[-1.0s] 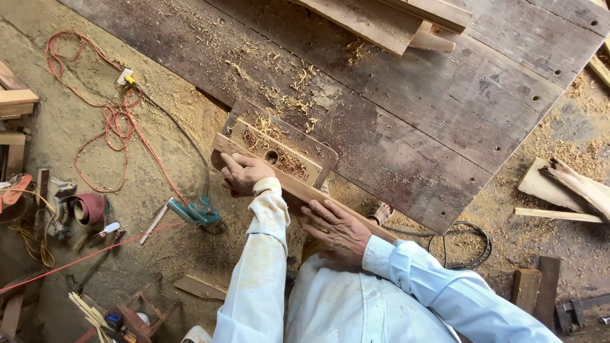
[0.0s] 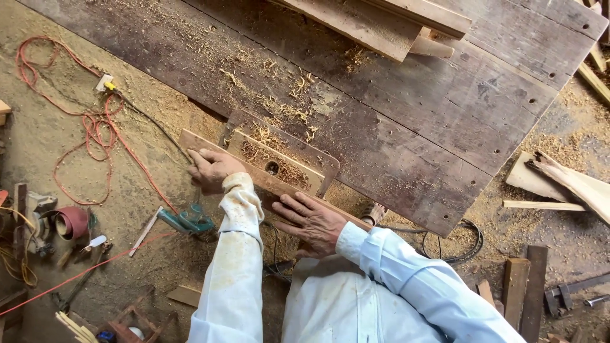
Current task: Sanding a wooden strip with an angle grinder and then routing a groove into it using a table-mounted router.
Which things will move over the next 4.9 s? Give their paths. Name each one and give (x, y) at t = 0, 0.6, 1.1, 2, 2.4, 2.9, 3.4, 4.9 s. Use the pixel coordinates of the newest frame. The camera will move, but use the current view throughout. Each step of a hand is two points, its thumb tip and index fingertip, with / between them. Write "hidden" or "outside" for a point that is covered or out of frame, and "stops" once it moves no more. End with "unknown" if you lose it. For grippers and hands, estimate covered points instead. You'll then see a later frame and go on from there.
long grooved wooden strip: (274, 185) (258, 174) (262, 178) (234, 163) (224, 156) (222, 154) (207, 147) outside
left hand: (201, 151)/(190, 150) (188, 143)/(177, 143) (216, 154)/(195, 155) (189, 134)/(173, 139) (199, 132)/(179, 141) (208, 133)/(181, 140) (191, 129)/(166, 135) outside
right hand: (292, 256)/(269, 221) (275, 245)/(249, 209) (294, 254)/(273, 221) (271, 243)/(246, 208) (258, 236)/(240, 203) (268, 239)/(253, 209) (259, 232)/(230, 199) outside/(233, 342)

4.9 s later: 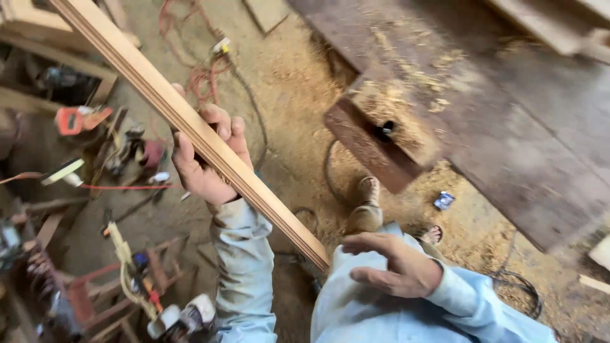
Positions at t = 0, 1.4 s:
long grooved wooden strip: (189, 124) outside
left hand: (182, 136)/(178, 91) outside
right hand: (355, 274)/(342, 245) outside

